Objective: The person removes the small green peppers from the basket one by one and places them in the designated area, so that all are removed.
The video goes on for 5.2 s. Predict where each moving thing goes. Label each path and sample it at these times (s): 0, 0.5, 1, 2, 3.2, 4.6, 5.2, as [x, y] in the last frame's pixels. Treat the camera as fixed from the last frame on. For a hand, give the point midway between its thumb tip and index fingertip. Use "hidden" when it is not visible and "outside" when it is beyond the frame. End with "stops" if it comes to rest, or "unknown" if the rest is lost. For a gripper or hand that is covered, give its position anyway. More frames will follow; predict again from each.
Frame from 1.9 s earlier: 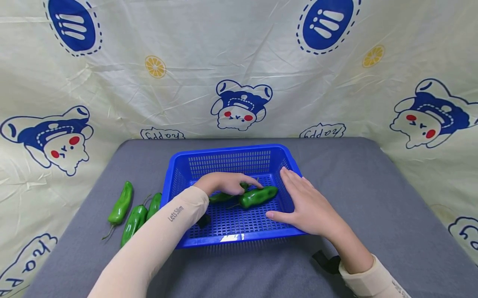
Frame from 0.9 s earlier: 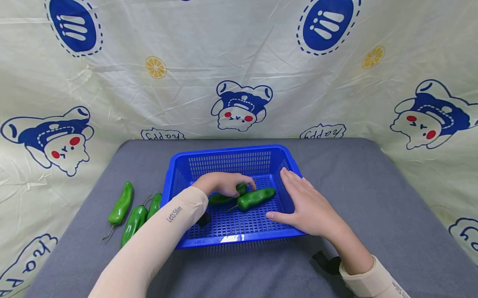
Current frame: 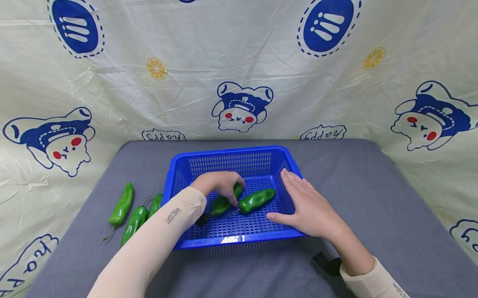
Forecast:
green pepper: [226, 201] [215, 200] [216, 202] [218, 207] [216, 180] [123, 202] [139, 218]
left hand: [250, 195] [241, 197] [237, 196] [238, 201] [238, 174] [148, 187] [165, 201]

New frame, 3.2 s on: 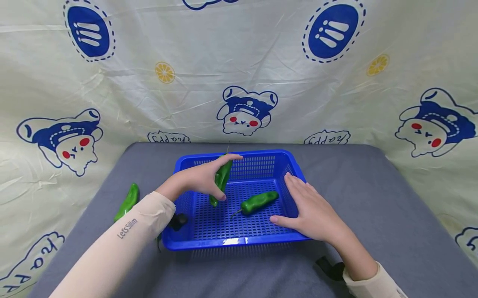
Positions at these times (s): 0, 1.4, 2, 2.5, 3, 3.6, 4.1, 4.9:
green pepper: [220, 182] [130, 202] [145, 218] [153, 219] [154, 214] stops
left hand: [242, 177] [153, 187] [170, 202] [173, 200] [149, 170] [232, 152] [269, 196] [272, 213]

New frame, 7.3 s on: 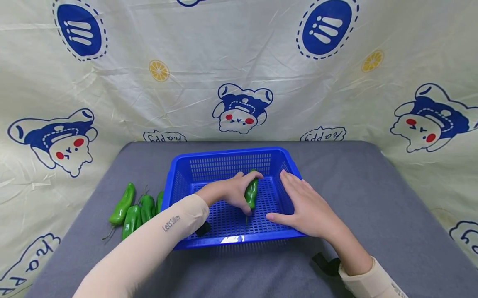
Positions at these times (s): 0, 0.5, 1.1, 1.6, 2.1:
green pepper: [251, 190] [223, 176] [167, 170] [125, 187] [126, 209]
left hand: [265, 193] [241, 178] [187, 172] [145, 186] [142, 209]

